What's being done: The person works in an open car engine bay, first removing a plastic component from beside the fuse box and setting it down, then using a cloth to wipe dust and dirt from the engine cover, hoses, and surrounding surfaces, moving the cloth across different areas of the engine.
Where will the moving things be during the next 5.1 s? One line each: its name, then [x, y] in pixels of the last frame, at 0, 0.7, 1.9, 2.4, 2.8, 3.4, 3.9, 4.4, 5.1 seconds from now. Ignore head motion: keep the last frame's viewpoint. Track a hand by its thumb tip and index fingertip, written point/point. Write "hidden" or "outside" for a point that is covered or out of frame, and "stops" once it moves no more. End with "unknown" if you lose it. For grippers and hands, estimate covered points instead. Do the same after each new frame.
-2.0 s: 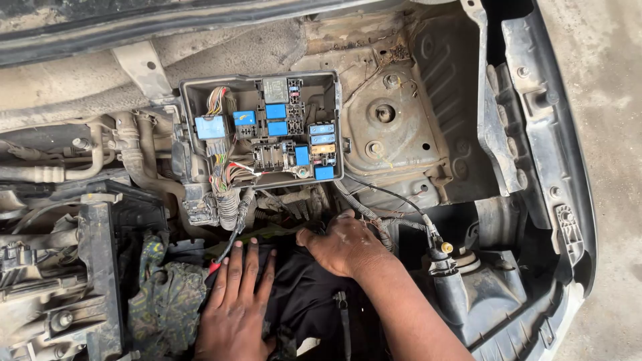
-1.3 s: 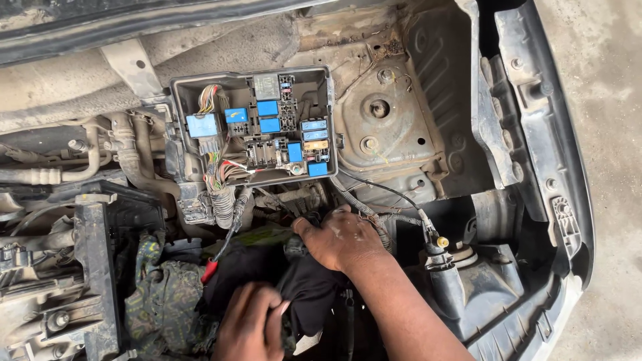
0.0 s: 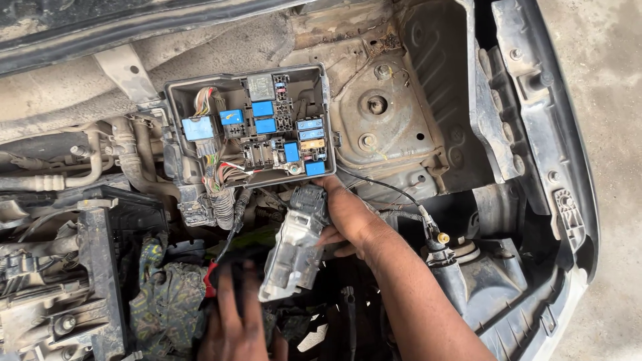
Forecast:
silver control module with black connector: [296, 246] [293, 241] [284, 273] [326, 294] [324, 297] [286, 282] [286, 287] [297, 287] [295, 286]
left hand: [273, 333]/[249, 262] [304, 279]/[273, 250] [295, 302]/[286, 279] [320, 316]/[307, 275] [311, 305]/[292, 242] [273, 225]/[300, 232] [292, 228]/[306, 239] [304, 233]/[314, 240] [291, 226]/[307, 238]
right hand: [327, 176]/[313, 190] [331, 168]/[309, 210] [309, 183]/[311, 204] [302, 189]/[322, 198] [305, 244]/[325, 220] [306, 243]/[300, 230] [295, 262]/[300, 246] [292, 286]/[318, 231] [291, 279]/[301, 236]

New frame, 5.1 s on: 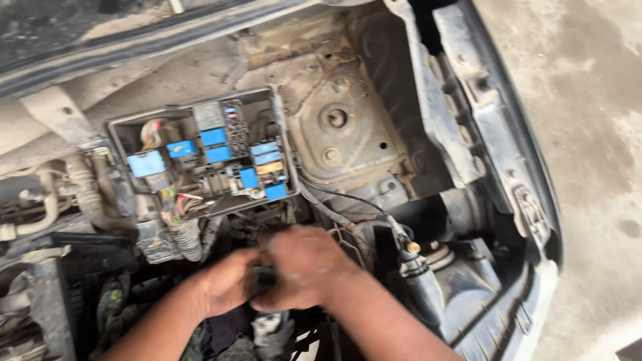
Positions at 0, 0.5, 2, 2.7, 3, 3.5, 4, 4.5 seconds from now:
silver control module with black connector: [271, 316] [272, 315] [246, 311] [249, 311] [248, 314] [242, 308] [254, 303] [250, 298]
left hand: [264, 249]/[283, 259] [265, 242]/[283, 257] [256, 268]/[280, 274] [257, 263]/[278, 273] [254, 263]/[277, 269] [252, 261]/[281, 275] [259, 262]/[289, 277] [249, 260]/[287, 269]
right hand: [260, 313]/[270, 262] [265, 306]/[271, 267] [251, 231]/[274, 228] [259, 253]/[264, 235] [254, 251]/[258, 232] [271, 237]/[262, 220] [280, 197]/[273, 235] [280, 196]/[278, 213]

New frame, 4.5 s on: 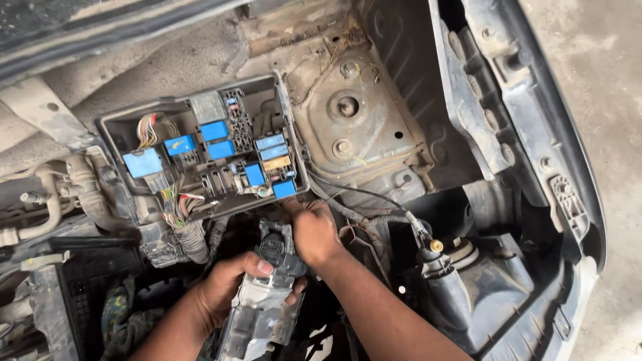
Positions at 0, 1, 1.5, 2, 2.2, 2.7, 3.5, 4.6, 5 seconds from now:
silver control module with black connector: [264, 304] [258, 311] [260, 299] [248, 295] [248, 299] [249, 302] [254, 295] [263, 300] [263, 301]
left hand: [263, 265]/[301, 273] [254, 254]/[288, 272] [257, 255]/[297, 270] [255, 242]/[287, 269] [252, 245]/[285, 272] [257, 247]/[283, 271] [269, 254]/[292, 278] [275, 257]/[294, 285] [279, 259]/[296, 283]
right hand: [291, 197]/[290, 214] [252, 240]/[256, 241] [262, 212]/[266, 214] [275, 208]/[276, 210] [275, 206]/[276, 208] [257, 229]/[260, 217] [275, 215]/[275, 214] [278, 199]/[268, 210] [293, 197]/[280, 213]

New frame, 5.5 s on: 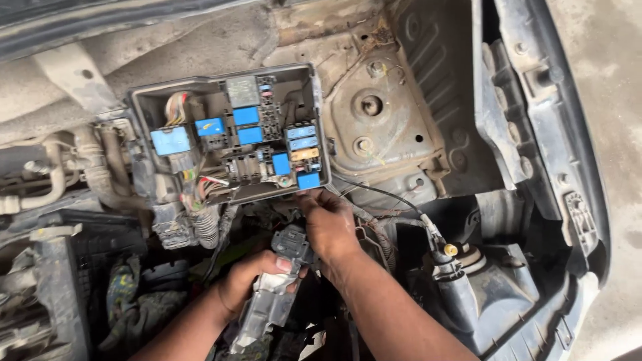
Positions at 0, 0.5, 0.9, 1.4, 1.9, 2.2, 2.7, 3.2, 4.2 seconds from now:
silver control module with black connector: [273, 291] [281, 292] [288, 282] [293, 284] [295, 277] [288, 280] [284, 296] [294, 303] hidden
left hand: [280, 262]/[303, 271] [282, 267]/[305, 269] [294, 282]/[301, 234] [303, 286]/[303, 236] [302, 276]/[306, 239] [292, 262]/[305, 251] [272, 264]/[283, 241] outside outside
right hand: [302, 192]/[294, 199] [299, 201]/[291, 205] [306, 207]/[282, 219] [304, 210]/[277, 221] [302, 209]/[278, 217] [293, 201]/[279, 214] [261, 227]/[269, 221] [273, 266]/[303, 251] [201, 333]/[207, 292]

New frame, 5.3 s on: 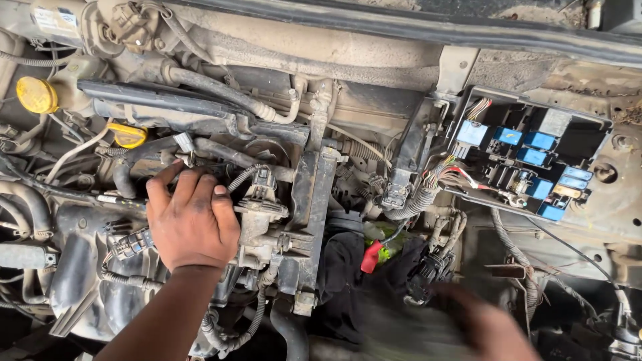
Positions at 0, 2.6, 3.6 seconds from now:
green camouflage cloth: [411, 326] [369, 258] [289, 194]
right hand: [414, 311]/[418, 275] [291, 229]/[305, 209] [232, 186]/[301, 165]

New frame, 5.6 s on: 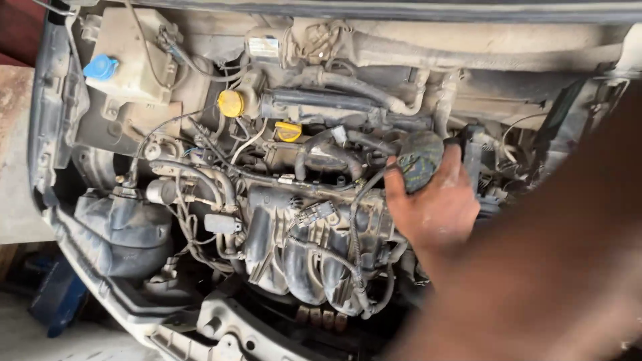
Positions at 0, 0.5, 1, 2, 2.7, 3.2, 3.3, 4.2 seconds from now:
green camouflage cloth: [419, 165] [415, 166] [423, 165] [434, 238] [461, 245] [467, 219] [458, 224] [509, 245]
right hand: [390, 163]/[442, 155] [384, 163]/[434, 151] [395, 164]/[441, 150] [397, 185]/[426, 133] [433, 183]/[437, 162] [457, 162]/[476, 156] [448, 176]/[461, 145] [549, 180]/[527, 182]

